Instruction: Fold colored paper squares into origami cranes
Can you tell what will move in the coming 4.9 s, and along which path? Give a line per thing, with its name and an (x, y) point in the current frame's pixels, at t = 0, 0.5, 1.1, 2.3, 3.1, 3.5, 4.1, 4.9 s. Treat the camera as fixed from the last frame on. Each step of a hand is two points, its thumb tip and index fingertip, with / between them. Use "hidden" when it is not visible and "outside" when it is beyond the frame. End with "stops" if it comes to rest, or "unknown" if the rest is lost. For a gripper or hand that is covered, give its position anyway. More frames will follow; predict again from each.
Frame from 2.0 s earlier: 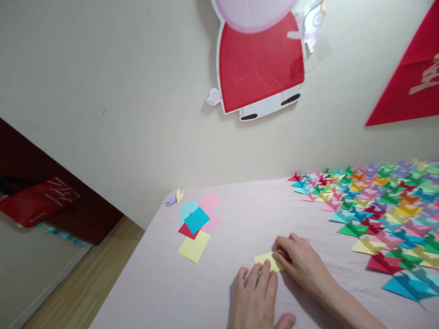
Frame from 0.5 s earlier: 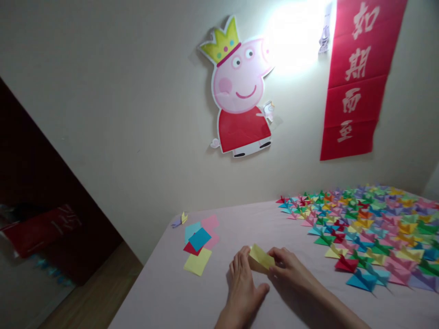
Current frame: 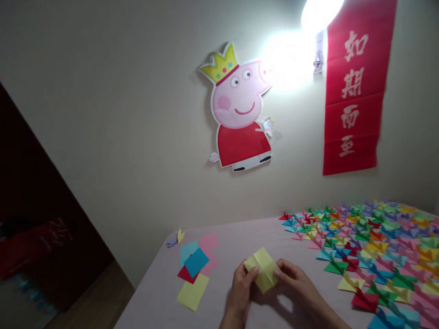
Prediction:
yellow origami paper: (263, 270) (263, 269) (265, 272) (262, 281) (270, 279) (270, 280) (270, 281) (266, 264)
left hand: (258, 267)/(260, 264) (264, 277)/(247, 250) (268, 276)/(262, 274) (262, 274)/(259, 261) (265, 272)/(266, 277) (265, 273)/(265, 278) (264, 272)/(264, 279) (261, 269)/(263, 277)
right hand: (274, 271)/(275, 276) (274, 274)/(269, 269) (272, 273)/(271, 278) (269, 282)/(271, 287) (271, 273)/(271, 268) (271, 273)/(272, 278) (269, 274)/(272, 280) (274, 276)/(267, 271)

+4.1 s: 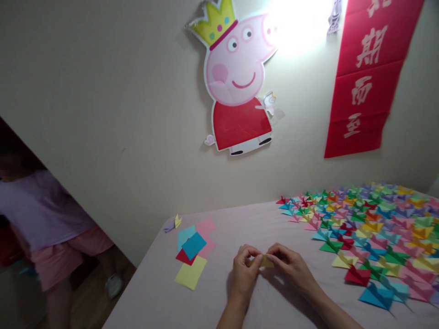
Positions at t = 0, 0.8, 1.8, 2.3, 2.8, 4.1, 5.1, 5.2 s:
yellow origami paper: (266, 261) (263, 246) (268, 257) (266, 262) (264, 255) (265, 278) stops
left hand: (261, 254)/(261, 260) (258, 251)/(260, 258) (266, 255)/(265, 259) (261, 252)/(261, 261) (266, 259)/(266, 262) (257, 282)/(266, 275) (255, 286)/(268, 287) (255, 289)/(268, 290)
right hand: (266, 255)/(268, 261) (271, 257)/(264, 253) (268, 252)/(271, 258) (268, 255)/(266, 248) (268, 254)/(270, 257) (265, 266)/(263, 268) (274, 276)/(270, 281) (270, 276)/(270, 283)

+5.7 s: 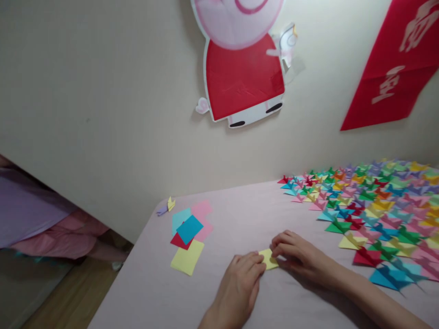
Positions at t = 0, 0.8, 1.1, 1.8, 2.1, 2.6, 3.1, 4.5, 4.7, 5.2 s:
left hand: (256, 276)/(272, 271) (258, 278)/(269, 274) (258, 276)/(270, 275) (259, 282)/(273, 268) (260, 282)/(273, 268) (262, 281)/(274, 267) (262, 282)/(273, 268) (268, 285)/(275, 277) (268, 279)/(271, 273) (273, 270)/(272, 263)
right hand: (279, 260)/(273, 264) (272, 253)/(272, 260) (273, 253)/(273, 259) (273, 254)/(272, 259) (271, 254)/(271, 259) (274, 257)/(270, 257) (275, 259)/(269, 253) (287, 243)/(278, 241) (300, 253)/(288, 253) (281, 258)/(272, 261)

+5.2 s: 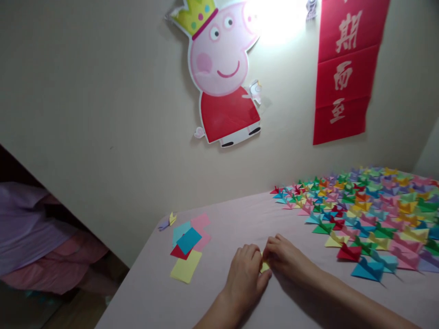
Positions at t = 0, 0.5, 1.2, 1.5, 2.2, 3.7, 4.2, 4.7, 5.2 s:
yellow origami paper: (264, 265) (264, 262) (263, 262) (263, 262) (264, 263) (262, 262) (263, 263) (261, 255) (267, 261)
left hand: (266, 273)/(265, 265) (265, 276)/(263, 271) (257, 263)/(259, 267) (256, 262)/(259, 266) (256, 264)/(260, 264) (256, 268)/(260, 262) (254, 269)/(260, 257) (257, 259)/(257, 254) (258, 277)/(266, 268)
right hand: (273, 260)/(265, 264) (274, 259)/(267, 265) (268, 258)/(269, 266) (268, 258)/(270, 265) (270, 260)/(270, 264) (270, 263)/(266, 263) (279, 260)/(267, 259) (264, 256)/(265, 261) (273, 258)/(270, 267)

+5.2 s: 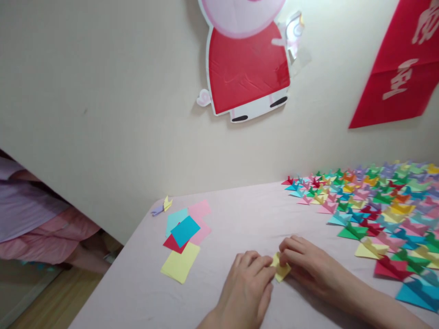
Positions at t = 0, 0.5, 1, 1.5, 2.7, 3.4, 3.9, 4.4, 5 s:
left hand: (268, 285)/(280, 276) (276, 289)/(284, 284) (273, 292)/(282, 291) (280, 297)/(287, 285) (281, 291)/(288, 281) (271, 293)/(283, 285) (289, 303)/(290, 276) (269, 282)/(274, 279) (272, 282)/(274, 287)
right hand: (288, 264)/(283, 273) (283, 270)/(290, 276) (284, 264)/(288, 271) (286, 266)/(289, 270) (297, 273)/(283, 265) (302, 266)/(283, 259) (286, 262)/(283, 265) (287, 272)/(280, 276) (289, 270)/(278, 277)

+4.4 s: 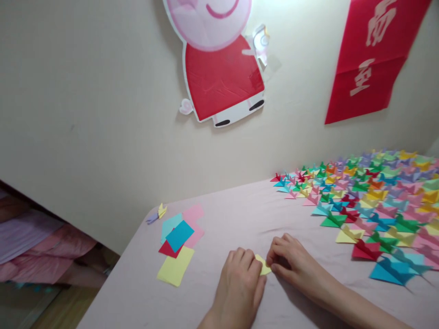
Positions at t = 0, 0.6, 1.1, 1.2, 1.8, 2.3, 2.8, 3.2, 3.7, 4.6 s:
left hand: (259, 276)/(264, 273) (261, 276)/(263, 281) (261, 274)/(260, 272) (261, 283)/(261, 273) (253, 263)/(255, 269) (253, 263)/(256, 268) (254, 263)/(257, 266) (253, 264)/(258, 263) (253, 264)/(258, 263) (247, 274)/(259, 262)
right hand: (276, 265)/(269, 269) (277, 263)/(267, 270) (269, 263)/(269, 272) (269, 263)/(269, 272) (268, 262)/(271, 271) (268, 261)/(270, 269) (270, 262)/(267, 268) (268, 264)/(266, 267) (277, 264)/(266, 266) (273, 265)/(265, 265)

